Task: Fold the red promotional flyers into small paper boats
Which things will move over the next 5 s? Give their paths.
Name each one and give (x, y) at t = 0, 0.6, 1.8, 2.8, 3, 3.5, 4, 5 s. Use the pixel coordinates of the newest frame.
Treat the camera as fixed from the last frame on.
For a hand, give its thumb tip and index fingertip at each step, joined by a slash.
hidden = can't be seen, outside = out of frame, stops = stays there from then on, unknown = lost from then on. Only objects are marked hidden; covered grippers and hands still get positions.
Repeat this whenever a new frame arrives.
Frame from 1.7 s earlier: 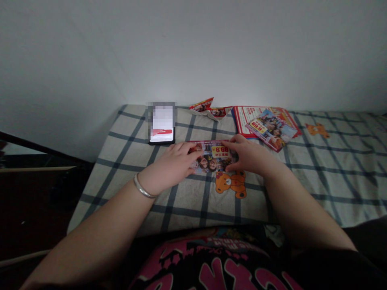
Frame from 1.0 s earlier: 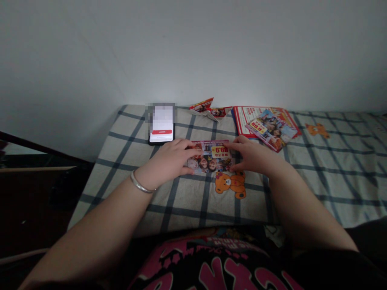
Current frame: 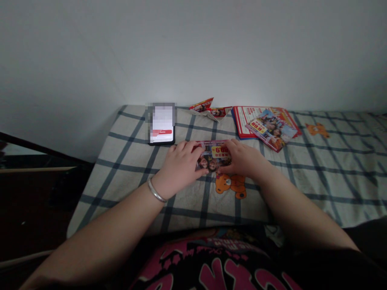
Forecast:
folded colorful promotional flyer: (210, 157) (210, 157) (211, 149) (210, 145) (209, 143) (206, 139) (200, 137) (212, 144)
left hand: (205, 169)/(203, 150) (201, 171)/(206, 158) (204, 158)/(201, 160) (205, 153)/(203, 155) (202, 151)/(200, 153) (198, 147)/(197, 149) (193, 145)/(194, 147) (202, 154)/(202, 157)
right hand: (218, 168)/(223, 148) (219, 171)/(218, 161) (218, 158)/(216, 160) (219, 153)/(217, 155) (223, 150)/(222, 152) (230, 146)/(228, 147) (237, 141)/(236, 142) (218, 156)/(217, 159)

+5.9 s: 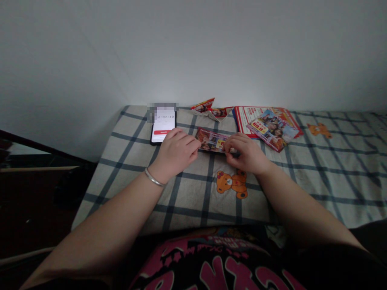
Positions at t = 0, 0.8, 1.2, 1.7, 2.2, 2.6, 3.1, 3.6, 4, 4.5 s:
folded colorful promotional flyer: (216, 143) (218, 141) (218, 144) (219, 143) (217, 143) (214, 144) (213, 153) stops
left hand: (195, 148)/(197, 149) (190, 144)/(190, 147) (201, 151)/(202, 150) (191, 146)/(193, 147) (201, 152)/(200, 152) (198, 152)/(197, 152) (201, 155)/(205, 148) (202, 160)/(203, 146) (204, 162)/(205, 147) (201, 159)/(200, 149)
right hand: (228, 153)/(228, 156) (232, 155)/(233, 156) (231, 157)/(231, 157) (234, 155)/(234, 155) (223, 156)/(222, 154) (226, 159)/(222, 160) (222, 173)/(220, 176) (222, 168)/(219, 170) (218, 155)/(216, 153) (215, 152)/(213, 152)

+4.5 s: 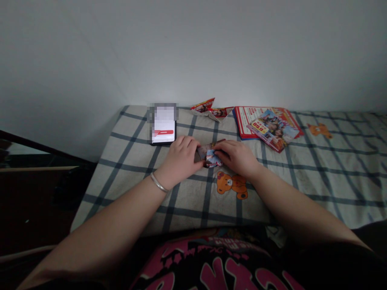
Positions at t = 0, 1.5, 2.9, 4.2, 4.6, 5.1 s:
folded colorful promotional flyer: (211, 155) (212, 153) (213, 151) (218, 146) (219, 145) (222, 150)
left hand: (201, 160)/(200, 149) (203, 145)/(202, 144) (201, 143)/(200, 140) (206, 148)/(205, 147) (203, 147)/(203, 149) (199, 148)/(199, 149)
right hand: (215, 153)/(213, 152) (218, 150)/(220, 144) (221, 145)/(221, 142) (226, 142)/(224, 144) (227, 141)/(227, 143) (228, 139)/(228, 142)

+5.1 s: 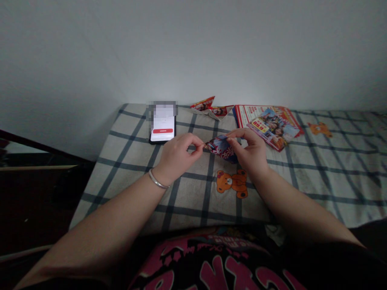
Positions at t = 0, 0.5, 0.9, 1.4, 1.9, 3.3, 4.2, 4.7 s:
folded colorful promotional flyer: (222, 148) (217, 151) (212, 152) (210, 150) (209, 152) stops
left hand: (198, 146)/(199, 148) (211, 154)/(210, 151) (202, 144)/(202, 147) (195, 140)/(195, 142) (197, 144)/(199, 145) (198, 149)/(196, 150) (202, 161)/(197, 149) (198, 160)/(196, 150)
right hand: (228, 138)/(228, 140) (217, 149)/(217, 152) (218, 146)/(218, 147) (223, 142)/(222, 142) (223, 144)/(219, 145) (220, 146)/(216, 145) (210, 161)/(217, 147) (213, 160)/(217, 146)

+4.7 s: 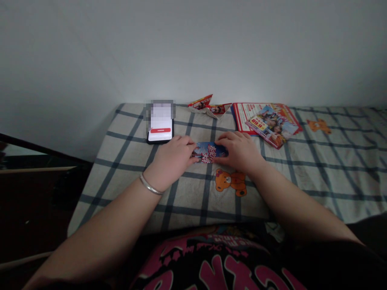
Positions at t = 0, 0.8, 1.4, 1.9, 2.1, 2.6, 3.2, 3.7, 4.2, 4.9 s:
left hand: (196, 159)/(195, 149) (196, 158)/(194, 150) (209, 160)/(196, 149) (196, 161)/(196, 149) (193, 161)/(196, 150) (188, 155)/(197, 150) (197, 159)/(198, 142) (203, 163)/(200, 143) (203, 160)/(197, 148) (207, 152)/(207, 153)
right hand: (212, 159)/(216, 145) (221, 158)/(218, 144) (221, 158)/(219, 144) (222, 159)/(219, 144) (222, 158)/(219, 145) (222, 159)/(219, 144) (226, 159)/(218, 142) (220, 163)/(214, 149) (218, 155)/(215, 155) (214, 151)/(213, 154)

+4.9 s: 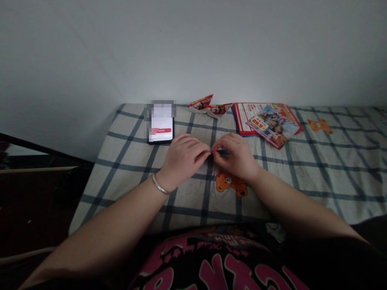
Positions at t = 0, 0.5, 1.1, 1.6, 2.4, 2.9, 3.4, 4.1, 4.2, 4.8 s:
folded colorful promotional flyer: (211, 150) (212, 150) (213, 147) (210, 145) (210, 148) (211, 147) (211, 145) (210, 146) (211, 146) (213, 141)
left hand: (208, 152)/(207, 153) (207, 152)/(205, 157) (201, 147)/(200, 151) (198, 145)/(199, 147) (199, 148)/(199, 151) (194, 145)/(195, 149) (195, 144)/(197, 143) (204, 161)/(204, 141) (204, 160)/(205, 140) (200, 146)/(208, 141)
right hand: (215, 152)/(214, 155) (215, 152)/(215, 155) (230, 145)/(226, 146) (226, 145)/(223, 140) (219, 149)/(217, 152) (228, 144)/(226, 147) (228, 144)/(224, 146) (222, 153)/(219, 147) (222, 151)/(217, 140) (226, 143)/(222, 130)

